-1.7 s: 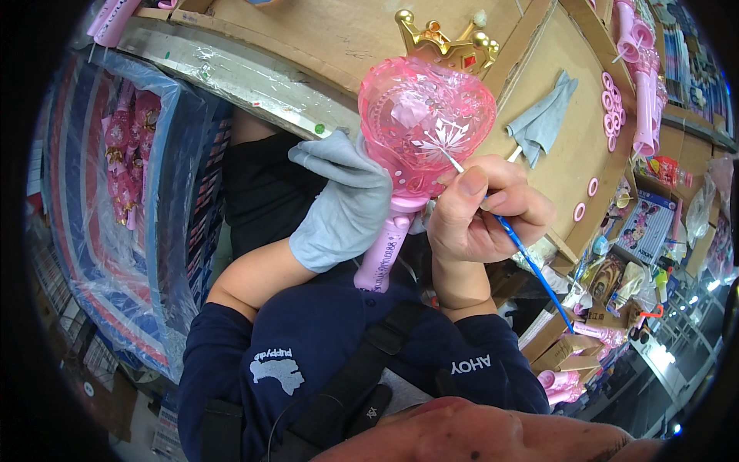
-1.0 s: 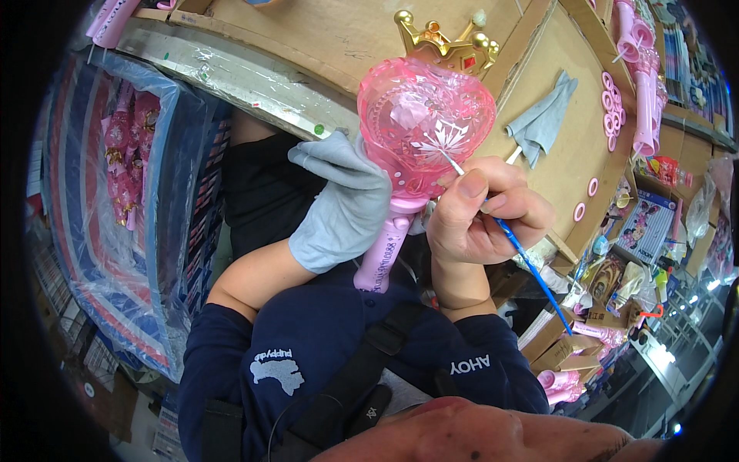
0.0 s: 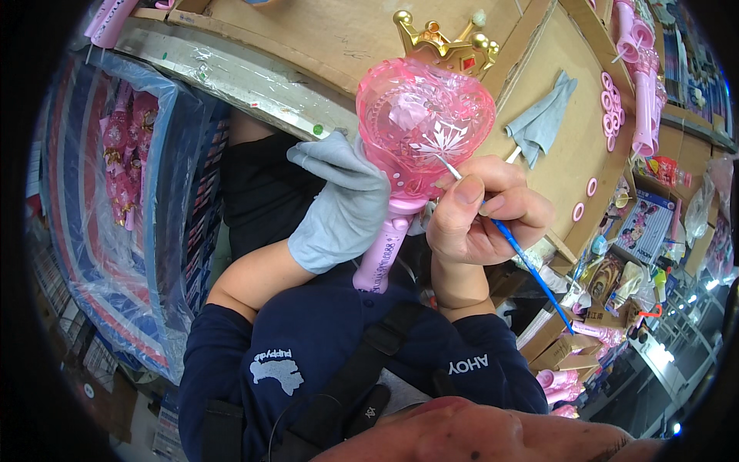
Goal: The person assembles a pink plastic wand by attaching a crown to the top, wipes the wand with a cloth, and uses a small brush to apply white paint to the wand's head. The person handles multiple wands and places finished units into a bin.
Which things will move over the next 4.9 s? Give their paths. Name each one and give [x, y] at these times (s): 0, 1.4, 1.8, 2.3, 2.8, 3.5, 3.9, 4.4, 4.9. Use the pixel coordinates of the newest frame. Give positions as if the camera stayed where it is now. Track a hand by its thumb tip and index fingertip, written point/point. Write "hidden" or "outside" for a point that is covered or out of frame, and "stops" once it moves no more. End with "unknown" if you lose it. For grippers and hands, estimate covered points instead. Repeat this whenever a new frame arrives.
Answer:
small blue paintbrush: [513, 243] [514, 239] [514, 241] [514, 241] [497, 243] [489, 247] stops
left hand: [409, 177]/[394, 139] [405, 172]/[394, 140] [393, 170]/[383, 151] [395, 175]/[380, 145] [390, 168]/[379, 150] [390, 181]/[379, 140] [391, 185]/[381, 141] [390, 182]/[375, 141] [389, 176]/[380, 149]
right hand: [448, 175]/[481, 212] [446, 177]/[487, 205] [447, 175]/[484, 206] [446, 178]/[487, 207] [441, 195]/[488, 208] [428, 195]/[481, 208] stops

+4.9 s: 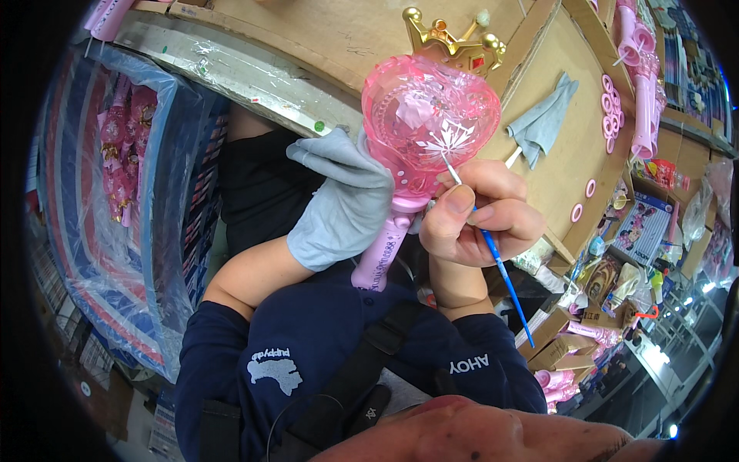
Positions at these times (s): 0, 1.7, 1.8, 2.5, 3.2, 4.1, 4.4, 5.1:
small blue paintbrush: [492, 247] [491, 248] [491, 248] [514, 237] [516, 234] [515, 233] [514, 233] [572, 235]
left hand: [390, 175]/[381, 147] [390, 172]/[368, 151] [390, 172]/[370, 152] [395, 182]/[388, 146] [402, 178]/[389, 137] [400, 178]/[393, 140] [398, 177]/[390, 138] [404, 182]/[399, 157]
right hand: [436, 191]/[485, 205] [433, 195]/[482, 209] [434, 195]/[483, 209] [458, 185]/[498, 199] [457, 181]/[498, 195] [453, 180]/[501, 196] [455, 181]/[495, 198] [575, 183]/[580, 192]

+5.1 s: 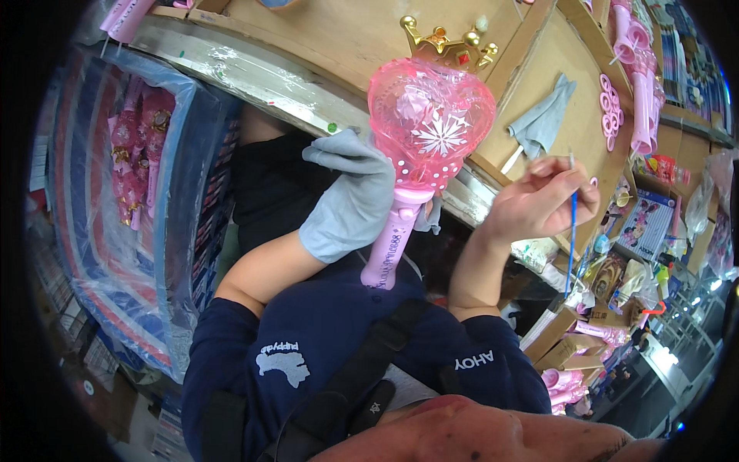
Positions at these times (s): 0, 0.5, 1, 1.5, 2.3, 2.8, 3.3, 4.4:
pink wand with gold crown: [417, 173] [409, 172] [405, 168] [404, 180] [384, 162] [383, 162] [361, 139] [429, 118]
small blue paintbrush: [574, 225] [590, 240] [596, 237] [604, 236] [588, 246] [583, 236] [586, 239] hidden
left hand: [413, 181]/[407, 157] [427, 192]/[423, 186] [421, 202]/[422, 185] [386, 151]/[423, 175] [351, 106]/[416, 122] [348, 105]/[411, 122] [329, 82]/[383, 80] [377, 131]/[386, 129]
right hand: [574, 175]/[580, 185] [604, 215]/[610, 208] [599, 209]/[603, 198] [596, 206]/[597, 197] [582, 266]/[585, 263] [575, 257]/[574, 254] [574, 246]/[573, 249] [439, 225]/[465, 134]

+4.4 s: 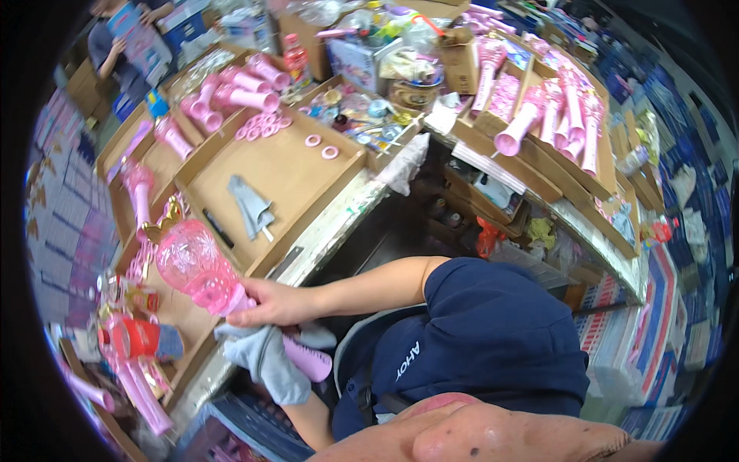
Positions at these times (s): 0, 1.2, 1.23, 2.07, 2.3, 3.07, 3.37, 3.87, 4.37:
pink wand with gold crown: [231, 300] [236, 277] [234, 281] [257, 282] [282, 304] [282, 326] [286, 333] [258, 165] [270, 153]
left hand: [257, 322]/[262, 314] [269, 336]/[292, 324] [270, 340]/[293, 325] [251, 345]/[275, 322] [227, 363]/[235, 340] [277, 337]/[254, 327] [264, 348]/[241, 332] [222, 384]/[229, 366] [191, 389]/[200, 374]
right hand: [235, 322]/[218, 295] [250, 318]/[231, 290] [250, 319]/[230, 294] [282, 326]/[256, 311] [310, 338]/[284, 322] [308, 325]/[273, 315] [322, 340]/[283, 327] [292, 211]/[285, 187] [334, 153]/[336, 138]

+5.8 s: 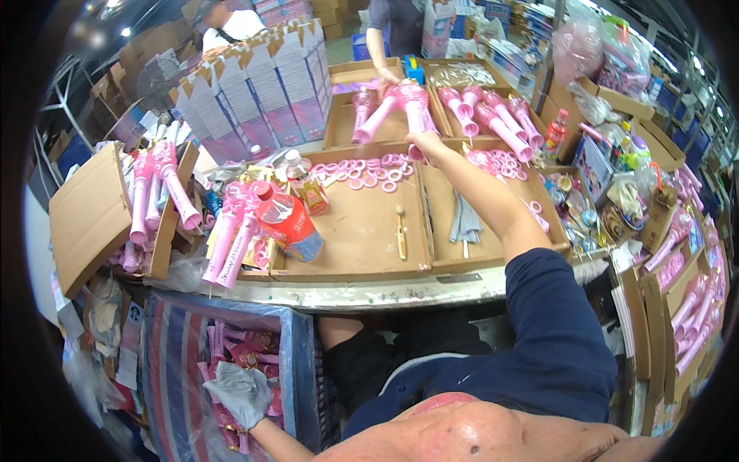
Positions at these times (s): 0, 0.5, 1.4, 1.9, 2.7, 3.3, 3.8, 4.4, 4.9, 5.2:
pair of pink wands: [398, 113] [415, 111] [389, 114] stops
pair of pink wands: hidden hidden [704, 309] [706, 317] [728, 220] [422, 101] [417, 98] [409, 106] stops
left hand: [208, 378]/[225, 368] [213, 381]/[216, 367] [290, 266]/[304, 262] [291, 278]/[306, 275] [213, 365]/[228, 353] [210, 377]/[222, 366] [218, 355]/[230, 349] [281, 269]/[288, 272] [259, 292]/[266, 295] [220, 353]/[231, 351]
right hand: [406, 137]/[410, 140] [404, 128]/[408, 132] [694, 290]/[697, 290] [692, 326]/[697, 345] [703, 270]/[711, 269] [413, 106]/[418, 112] [405, 127]/[418, 126] [692, 286]/[698, 291] [684, 323]/[680, 338] [708, 288]/[708, 290]

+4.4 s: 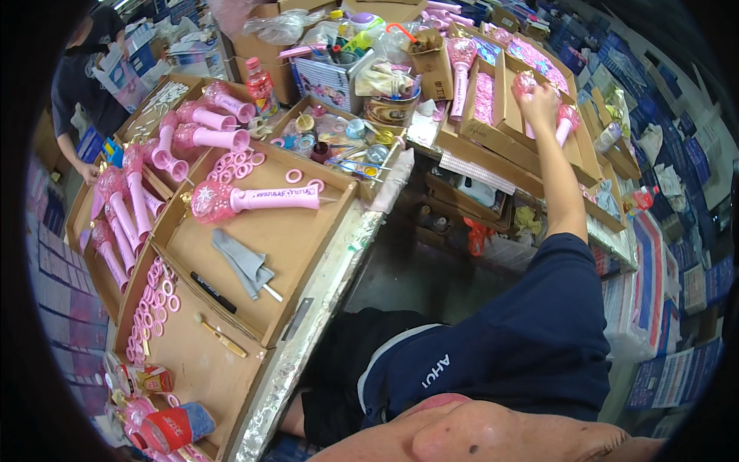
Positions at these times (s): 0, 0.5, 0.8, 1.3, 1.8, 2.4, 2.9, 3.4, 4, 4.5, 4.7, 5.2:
pair of pink wands: [558, 120] [556, 114] [568, 68] [129, 91] [104, 240] [105, 254] stops
pink wand with gold crown: [525, 98] [525, 98] [525, 98] [525, 98] [525, 98] [525, 98] [525, 98] outside [147, 151] [128, 214] stops
plastic bottle with red label: [173, 427] [173, 427] [173, 427] [173, 427] [173, 427] [173, 427] [173, 427] [173, 427] [173, 427] [173, 427] [168, 427] outside
left hand: [215, 453]/[220, 445] outside outside outside outside outside outside outside outside outside outside outside
right hand: [522, 92]/[531, 91] [535, 118]/[542, 129] [539, 79]/[539, 79] [179, 109]/[179, 120] [101, 264]/[115, 255] [252, 172]/[243, 162] [514, 122]/[524, 117] [428, 25]/[425, 24] [146, 170]/[153, 171] [141, 266]/[125, 242] [184, 411]/[138, 377] [204, 441]/[176, 455]

